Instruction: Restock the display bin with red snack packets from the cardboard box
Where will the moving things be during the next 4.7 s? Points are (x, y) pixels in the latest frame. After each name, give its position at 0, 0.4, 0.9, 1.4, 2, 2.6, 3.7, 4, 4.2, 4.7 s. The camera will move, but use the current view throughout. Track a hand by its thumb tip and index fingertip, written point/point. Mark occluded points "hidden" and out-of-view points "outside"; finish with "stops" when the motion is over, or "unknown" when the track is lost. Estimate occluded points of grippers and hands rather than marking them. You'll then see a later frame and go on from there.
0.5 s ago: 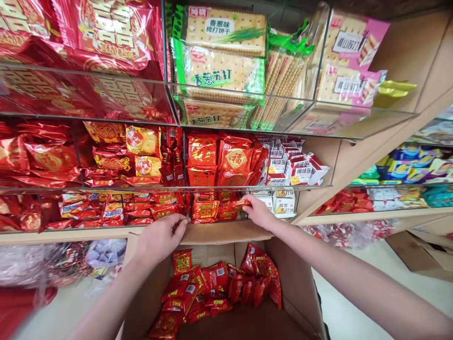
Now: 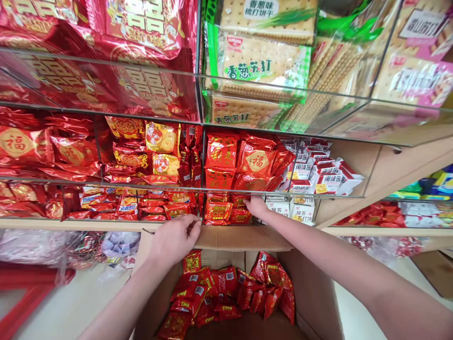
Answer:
red and gold snack packets: hidden hidden hidden (229, 281) (236, 285) (257, 303) (242, 206) (239, 201) (237, 202) (243, 202)
left hand: (198, 223)/(196, 224) (198, 222)/(196, 223) (199, 221)/(197, 221) (191, 259)/(197, 245) (217, 274)/(223, 274) (260, 309)/(253, 296) (216, 230)/(215, 230) (215, 229)/(213, 228) stops

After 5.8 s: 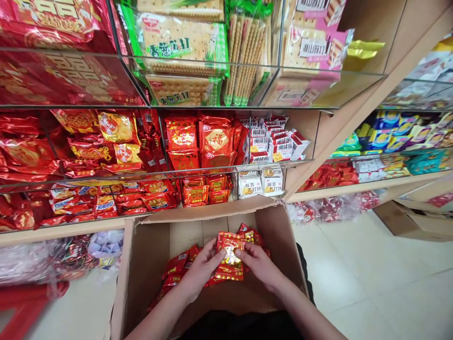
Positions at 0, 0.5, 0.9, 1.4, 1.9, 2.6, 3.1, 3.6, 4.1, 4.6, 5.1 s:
stack of red and gold snack packets: (230, 251) (227, 257) (229, 252) (223, 251) (214, 236) (196, 187) (193, 190) stops
left hand: (225, 250)/(225, 237) (221, 256)/(223, 250) (213, 251)/(213, 247) (223, 259)/(220, 244) (207, 238)/(204, 233) (184, 182)/(186, 183) (179, 180)/(181, 181) (183, 180)/(185, 181) (184, 180)/(187, 181) (187, 181)/(190, 187) (188, 184)/(191, 187)
right hand: (238, 250)/(230, 248) (235, 256)/(234, 253) (248, 246)/(247, 246) (232, 254)/(235, 240) (222, 240)/(232, 218) (197, 184)/(205, 178) (199, 178)/(200, 176) (201, 177)/(201, 176) (202, 177)/(203, 174) (196, 178)/(197, 178) (199, 178)/(199, 178)

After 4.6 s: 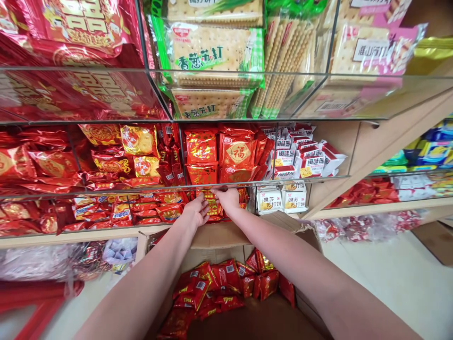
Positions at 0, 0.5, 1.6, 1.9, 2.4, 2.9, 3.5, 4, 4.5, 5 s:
red and gold snack packets: hidden hidden hidden hidden hidden hidden (229, 278) (238, 294) (280, 252) (276, 208)
left hand: (203, 192)/(206, 199) (204, 195)/(206, 198) (205, 197)/(205, 199) (206, 197)/(205, 199) (205, 197)/(205, 199) (213, 198)/(212, 197) (213, 279)/(211, 263) (233, 279)/(237, 281) (221, 271)/(218, 258) (180, 220)/(179, 218)
right hand: (212, 190)/(213, 189) (215, 189)/(215, 189) (215, 199)/(219, 195) (214, 193)/(214, 191) (216, 200)/(222, 201) (232, 326)/(231, 314) (234, 289)/(230, 282) (247, 290)/(238, 288) (288, 264)/(297, 239) (289, 218)/(282, 206)

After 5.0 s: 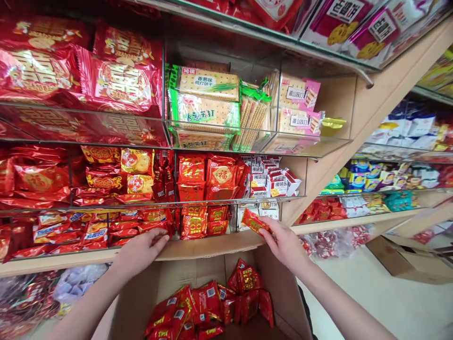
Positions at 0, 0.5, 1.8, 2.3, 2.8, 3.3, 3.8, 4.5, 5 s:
red and gold snack packets: (254, 222) (231, 216) (218, 219) (221, 214) stops
red and gold snack packets: (248, 279) (248, 279) (248, 279) (248, 282) (251, 281) (220, 290) (250, 234) (264, 260) (257, 266)
left hand: (168, 236)/(166, 235) (168, 238)/(167, 238) (167, 239)/(166, 239) (169, 236)/(167, 238) (168, 237)/(166, 238) (217, 294)/(214, 261) (209, 227)/(216, 218) (197, 215)/(211, 211) (191, 221)/(207, 211)
right hand: (264, 231)/(259, 221) (234, 222)/(233, 217) (229, 213)/(227, 216) (249, 289)/(249, 292) (253, 283)/(250, 280) (228, 290)/(230, 280) (264, 245)/(260, 237) (281, 268)/(278, 252) (273, 273)/(270, 257)

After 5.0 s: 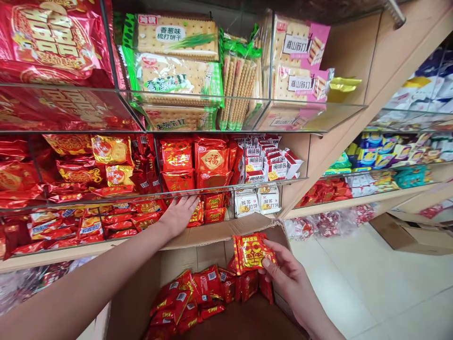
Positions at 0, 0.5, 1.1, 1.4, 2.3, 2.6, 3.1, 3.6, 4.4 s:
red and gold snack packets: (253, 252) (252, 267) (256, 279) (251, 287) (223, 279) (227, 276) (233, 287) (247, 287) (253, 281)
left hand: (183, 211)/(200, 200) (190, 218)/(191, 201) (190, 283)/(198, 271) (205, 287)/(213, 270) (218, 281)/(219, 266) (219, 283)/(217, 276) (218, 293)/(219, 279) (198, 206)/(213, 202) (208, 209)/(215, 195)
right hand: (267, 261)/(264, 244) (268, 274)/(264, 255) (263, 276)/(254, 268) (254, 291)/(250, 291) (228, 277)/(225, 269) (235, 287)/(233, 279) (241, 303)/(237, 289) (256, 294)/(253, 285) (263, 287)/(258, 281)

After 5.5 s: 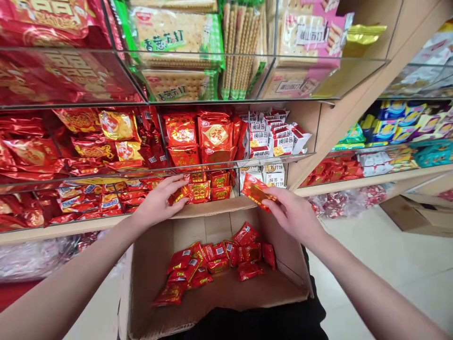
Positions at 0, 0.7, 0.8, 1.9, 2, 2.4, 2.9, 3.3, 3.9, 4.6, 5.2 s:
red and gold snack packets: (258, 192) (236, 188) (229, 191) (222, 261) stops
red and gold snack packet: (180, 194) (179, 198) (179, 198) (180, 198) (181, 198) (181, 199) (181, 200) (178, 200) (175, 218) (172, 200) (189, 197)
red snack packet: (246, 235) (246, 235) (246, 235) (246, 235) (246, 235) (235, 229) (233, 235) stops
red and gold snack packet: hidden hidden hidden hidden hidden hidden (197, 259) (191, 263) (219, 231) (236, 188) (224, 180)
left hand: (185, 199)/(189, 183) (183, 202)/(186, 186) (183, 201)/(186, 186) (186, 202)/(188, 188) (186, 202)/(188, 188) (186, 202)/(188, 189) (186, 203)/(188, 190) (184, 203)/(185, 190) (171, 213)/(191, 202) (183, 197)/(183, 182) (193, 201)/(196, 185)
right hand: (266, 202)/(262, 192) (246, 192)/(243, 181) (245, 197)/(242, 185) (256, 251)/(252, 250) (257, 250)/(254, 249) (247, 233)/(245, 225) (212, 264)/(212, 262) (189, 278)/(191, 268) (236, 227)/(236, 222) (237, 189)/(234, 187) (232, 185)/(231, 183)

